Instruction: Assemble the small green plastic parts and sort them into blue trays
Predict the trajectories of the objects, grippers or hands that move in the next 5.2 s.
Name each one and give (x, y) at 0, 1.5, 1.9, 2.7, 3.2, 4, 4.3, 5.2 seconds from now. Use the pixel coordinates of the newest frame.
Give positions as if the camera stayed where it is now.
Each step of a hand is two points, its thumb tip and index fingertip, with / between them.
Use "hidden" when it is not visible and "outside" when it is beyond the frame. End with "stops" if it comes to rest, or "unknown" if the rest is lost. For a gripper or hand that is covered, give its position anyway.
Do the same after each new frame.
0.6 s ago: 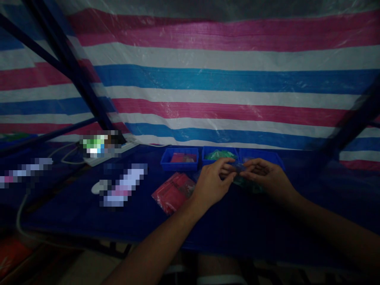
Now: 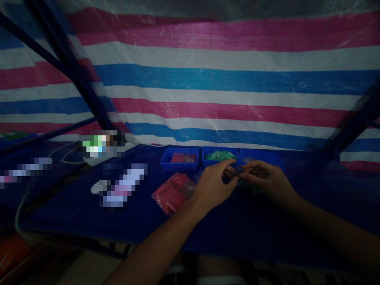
small clear plastic bag: (238, 169) (243, 174) (242, 175) (240, 171) (239, 170) stops
left hand: (237, 179)/(240, 163) (241, 181)/(246, 173) (240, 186)/(244, 177) (238, 180)/(242, 171) (239, 178)/(238, 166) (237, 178)/(238, 169) (239, 180)/(242, 170) (237, 179)/(238, 165)
right hand: (243, 177)/(244, 169) (244, 180)/(243, 172) (241, 185)/(240, 172) (244, 175)/(246, 167) (244, 176)/(243, 170) (244, 174)/(244, 169) (244, 172)/(244, 169) (242, 177)/(242, 171)

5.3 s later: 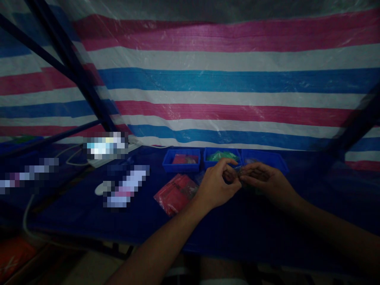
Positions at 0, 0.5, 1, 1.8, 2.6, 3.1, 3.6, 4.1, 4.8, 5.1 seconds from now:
small clear plastic bag: (239, 171) (242, 172) (239, 172) (251, 162) hidden hidden hidden hidden hidden hidden
left hand: (239, 182)/(240, 167) (242, 176)/(243, 172) (239, 178)/(240, 165) (239, 189)/(239, 181) (239, 176)/(242, 162) (239, 178)/(243, 169) (238, 177)/(239, 169) (238, 176)/(237, 170) (239, 178)/(239, 178) (238, 178)/(240, 173)
right hand: (243, 180)/(243, 172) (244, 179)/(245, 173) (243, 180)/(240, 172) (254, 163)/(255, 159) (243, 183)/(239, 169) (244, 179)/(241, 171) (244, 178)/(242, 168) (245, 176)/(244, 173) stops

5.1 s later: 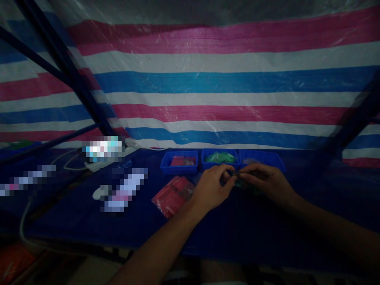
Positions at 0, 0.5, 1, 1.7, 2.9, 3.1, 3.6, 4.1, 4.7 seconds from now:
small clear plastic bag: (237, 175) (234, 170) (237, 175) (235, 169) (232, 169) (239, 163) (246, 159) stops
left hand: (236, 178)/(237, 174) (231, 172)/(234, 169) (235, 177)/(237, 174) (233, 173)/(235, 171) (231, 173)/(234, 175) (231, 176)/(229, 173) (227, 179)/(230, 179) (237, 179)/(239, 180) (236, 190)/(236, 188)
right hand: (243, 178)/(241, 175) (240, 183)/(237, 178) (242, 178)/(240, 173) (245, 176)/(239, 176) (243, 178)/(235, 175) (249, 168)/(242, 163) (251, 167)/(245, 165) (243, 179)/(239, 177) (241, 186)/(241, 186)

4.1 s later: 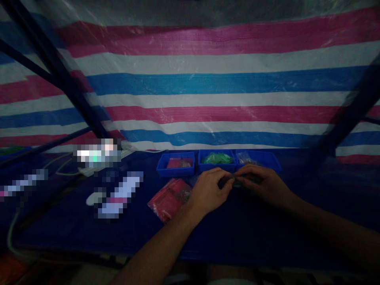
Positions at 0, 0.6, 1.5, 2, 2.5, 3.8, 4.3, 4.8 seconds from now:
left hand: (233, 180)/(235, 181) (233, 192)/(233, 189) (235, 187)/(234, 188) (237, 179)/(238, 181) (233, 179)/(234, 180) (236, 178)/(238, 179) (241, 183)/(240, 174) (232, 176)/(234, 168)
right hand: (239, 180)/(235, 177) (238, 187)/(237, 187) (238, 184)/(234, 179) (241, 177)/(241, 178) (238, 183)/(237, 180) (240, 179)/(241, 180) (240, 178)/(240, 175) (241, 181)/(230, 172)

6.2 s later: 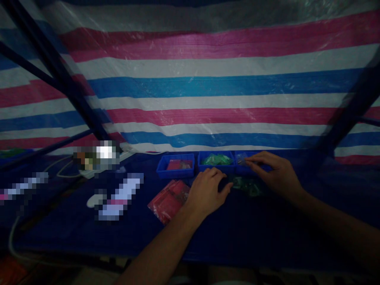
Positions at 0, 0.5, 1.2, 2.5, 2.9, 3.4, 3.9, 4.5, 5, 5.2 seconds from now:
left hand: (231, 184)/(228, 178) (218, 186)/(225, 182) (215, 189)/(227, 184) (233, 185)/(237, 170) (234, 189)/(239, 168) (233, 185)/(235, 166) (232, 184)/(236, 177) (231, 182)/(232, 182) (231, 182)/(233, 186) (233, 181)/(233, 186)
right hand: (249, 165)/(245, 161) (246, 165)/(246, 166) (246, 170)/(244, 172) (238, 186)/(236, 178) (238, 185)/(237, 177) (238, 187)/(235, 176) (237, 190)/(235, 180) (237, 188)/(235, 179) (236, 184)/(231, 172) (236, 185)/(231, 176)

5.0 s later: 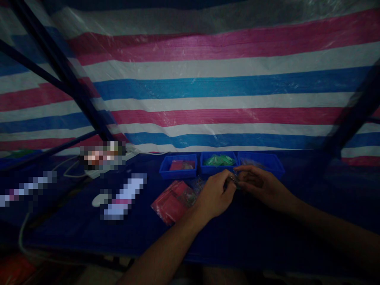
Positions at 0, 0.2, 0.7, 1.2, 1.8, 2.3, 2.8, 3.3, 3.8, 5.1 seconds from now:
small clear plastic bag: (235, 178) (235, 177) (235, 178) (237, 178) (245, 168) (248, 162) (246, 164) hidden hidden hidden
small clear plastic bag: hidden hidden hidden hidden hidden hidden hidden (236, 179) (242, 185) (236, 180)
left hand: (234, 183)/(236, 187) (237, 182)/(236, 187) (237, 182)/(235, 188) (237, 181)/(239, 185) (245, 193)/(237, 180) (246, 202)/(246, 189) (225, 186)/(218, 184) (236, 187)/(240, 163) (246, 192)/(246, 160) (237, 186)/(237, 164)
right hand: (240, 184)/(234, 173) (239, 186)/(234, 177) (240, 184)/(235, 176) (241, 180)/(238, 178) (247, 172)/(247, 165) (255, 161)/(252, 160) (249, 171)/(246, 171) (242, 188)/(236, 179) (243, 181)/(240, 180) (241, 182)/(241, 178)

